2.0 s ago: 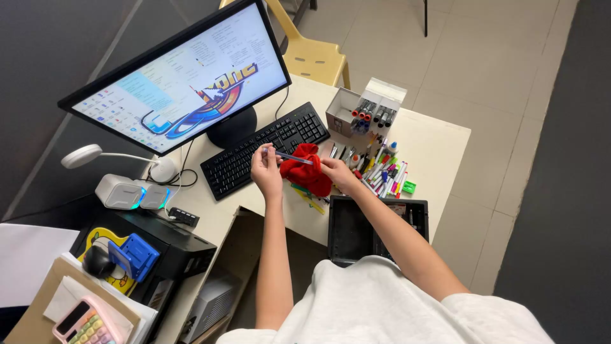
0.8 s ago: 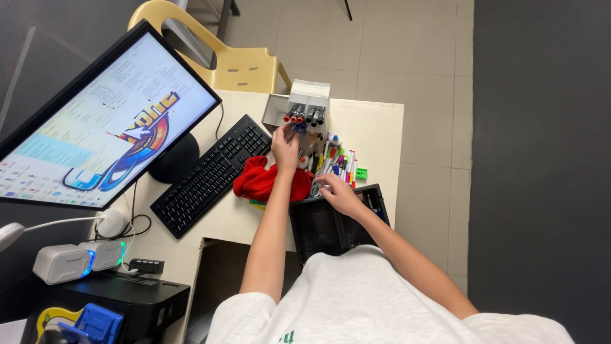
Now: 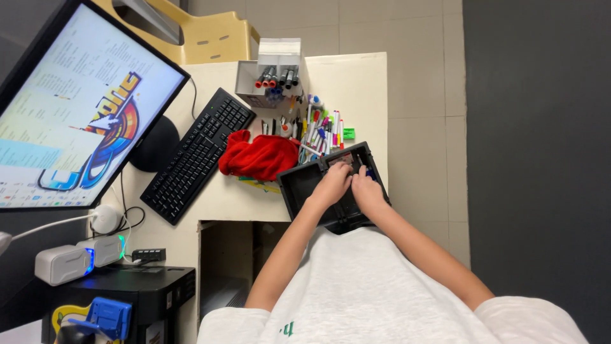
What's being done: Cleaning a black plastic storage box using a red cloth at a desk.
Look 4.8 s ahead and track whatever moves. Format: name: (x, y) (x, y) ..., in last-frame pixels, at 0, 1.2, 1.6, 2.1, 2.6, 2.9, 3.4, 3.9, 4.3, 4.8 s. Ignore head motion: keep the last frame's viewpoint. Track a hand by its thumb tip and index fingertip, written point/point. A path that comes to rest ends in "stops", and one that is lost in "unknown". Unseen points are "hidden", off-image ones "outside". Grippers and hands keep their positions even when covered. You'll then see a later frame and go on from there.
small white and orange box: (342, 161) (353, 170) (337, 163) (329, 142) (326, 133) (339, 121) stops
white marker with blue cap: (370, 178) (370, 178) (366, 169) (360, 157) (354, 143) (357, 113) (344, 89) (340, 79) (336, 85) (336, 85)
left hand: (351, 176)/(351, 170) (352, 176)/(347, 171) (339, 169)/(337, 160) (330, 146)/(328, 140) (323, 132)/(320, 122) (323, 117)/(321, 107) (319, 112)/(317, 106) (305, 116)/(304, 111) (298, 139)/(299, 136) (286, 172)/(301, 181)
right hand: (359, 184)/(358, 180) (362, 189)/(365, 182) (352, 169)/(353, 167) (353, 175)/(348, 166) (354, 123)/(351, 116) (355, 98)/(352, 94) (351, 77)/(351, 77) (353, 81)/(350, 69) (346, 136)/(347, 125) (337, 164)/(330, 153)

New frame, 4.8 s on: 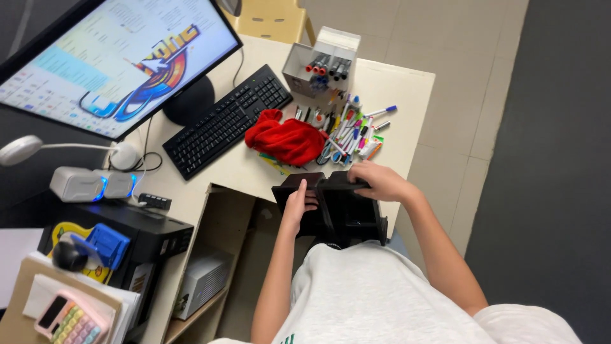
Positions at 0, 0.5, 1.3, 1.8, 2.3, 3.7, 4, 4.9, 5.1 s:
black plastic storage box: (330, 205) (307, 186) (283, 191) (287, 191) (277, 192) (326, 209) (321, 185) (360, 172) (359, 177)
red cloth: (285, 139) (285, 139) (285, 139) (281, 137) (253, 126) (345, 191) (344, 194) (370, 235) (359, 236)
left hand: (304, 180)/(316, 192) (275, 184)/(286, 194) (240, 201)/(246, 215) (242, 199)/(248, 213) (237, 202)/(245, 211) (313, 199)/(320, 186) (309, 198)/(320, 187) (349, 226)/(352, 216) (346, 224)/(345, 222)
right hand: (359, 193)/(355, 181) (339, 197)/(325, 187) (300, 170)/(291, 152) (306, 132)/(304, 125) (248, 109)/(247, 111) (328, 192)/(329, 161) (334, 236)/(328, 215) (376, 230)/(389, 206) (361, 242)/(368, 222)

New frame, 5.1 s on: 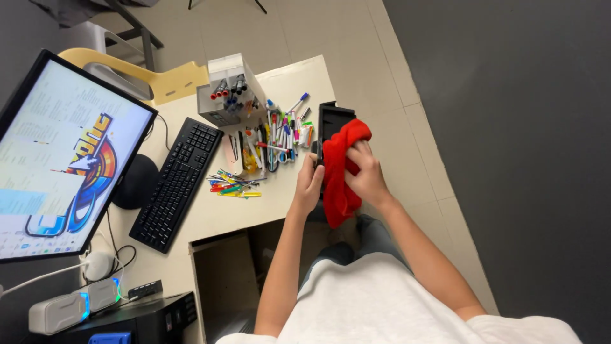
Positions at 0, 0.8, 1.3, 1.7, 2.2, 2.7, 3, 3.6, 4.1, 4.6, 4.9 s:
black plastic storage box: (330, 148) (334, 136) (325, 136) (329, 142) (324, 132) (325, 126) (325, 130) (329, 122) (327, 126) (334, 118) (329, 118)
red cloth: (343, 170) (343, 163) (329, 166) (331, 172) (342, 151) (334, 149) (337, 152) (337, 147) stops
left hand: (324, 164)/(324, 163) (310, 164)/(316, 162) (287, 152)/(306, 155) (283, 147)/(299, 155) (289, 137)/(296, 153) (292, 137)/(301, 148) (291, 136)/(299, 154) (299, 137)/(304, 150) (304, 135)/(305, 130) (302, 134)/(307, 135) (303, 133)/(305, 141)
right hand: (343, 167)/(337, 146) (336, 170)/(334, 155) (309, 180)/(313, 171) (317, 185)/(323, 177) (329, 177)/(327, 171) (319, 167)/(319, 162) (335, 168)/(330, 159) (321, 143)/(315, 140) (339, 160)/(332, 147) (325, 153)/(325, 146) (332, 149)/(332, 139)

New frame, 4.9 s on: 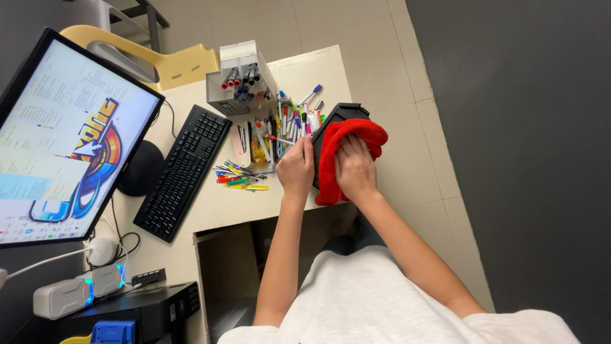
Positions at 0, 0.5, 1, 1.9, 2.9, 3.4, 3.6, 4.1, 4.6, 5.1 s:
black plastic storage box: (334, 124) (329, 127) (334, 142) (323, 158) (330, 153) (324, 180) (325, 182) (326, 182) (328, 183) (332, 175)
red cloth: (346, 155) (345, 152) (346, 166) (354, 140) (356, 160) (364, 151) (355, 164) (351, 166) (357, 170) (387, 144)
left hand: (307, 139)/(309, 146) (312, 141)/(311, 138) (313, 136)/(312, 133) (318, 131)/(316, 125) (320, 127)/(318, 123) (331, 146)/(330, 145) (326, 148)/(326, 147) (330, 152)/(327, 149) (332, 152)/(330, 151) (324, 150)/(322, 149)
right hand: (335, 156)/(336, 145) (334, 148)/(334, 133) (346, 172)/(350, 153) (342, 114)/(344, 112) (359, 145)/(361, 131) (346, 164)/(343, 140) (349, 152)/(346, 147) (356, 172)/(347, 146) (364, 161)/(349, 144) (414, 138)/(402, 125)

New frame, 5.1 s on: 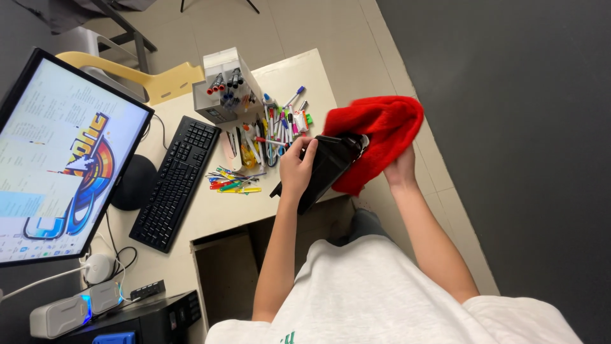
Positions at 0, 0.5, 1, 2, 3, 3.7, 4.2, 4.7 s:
black plastic storage box: (325, 167) (321, 169) (311, 163) (308, 180) (311, 190) (314, 182) (328, 142) (333, 133)
red cloth: (376, 134) (350, 139) (335, 138) (339, 148) (331, 153) (336, 144) (397, 119) (350, 160)
left hand: (315, 143)/(314, 143) (306, 148)/(307, 149) (284, 152)/(289, 152) (264, 171)/(277, 176) (269, 163)/(280, 164) (303, 172)/(293, 169) (311, 173)/(302, 164) (323, 163)/(321, 143)
right hand: (402, 125)/(389, 114) (337, 165)/(341, 148) (338, 164)/(339, 153) (325, 154)/(321, 137) (304, 191)/(299, 183) (351, 121)/(339, 118) (429, 109)/(411, 95) (330, 161)/(330, 145)

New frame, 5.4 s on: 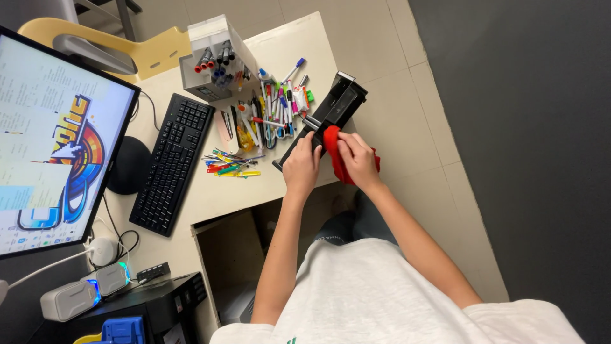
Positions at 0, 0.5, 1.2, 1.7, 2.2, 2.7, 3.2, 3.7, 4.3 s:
black plastic storage box: (324, 122) (324, 123) (321, 123) (319, 123) (331, 126) (317, 110) (306, 102) (296, 129) (299, 129)
red cloth: (346, 156) (345, 163) (345, 158) (347, 162) (347, 149) (346, 155) (356, 160) (326, 166) (338, 136)
left hand: (320, 146)/(312, 133) (319, 146)/(311, 131) (317, 146)/(309, 131) (318, 144)/(308, 134) (311, 147)/(306, 143) (272, 140)/(285, 132) (265, 144)/(279, 134) (274, 151)/(293, 144) (270, 151)/(289, 142)
right hand: (346, 142)/(340, 134) (338, 143)/(330, 136) (327, 141)/(323, 127) (349, 140)/(350, 137) (351, 143)/(348, 135) (328, 159)/(319, 149) (304, 144)/(275, 130) (259, 71)/(233, 52) (338, 108)/(328, 84)

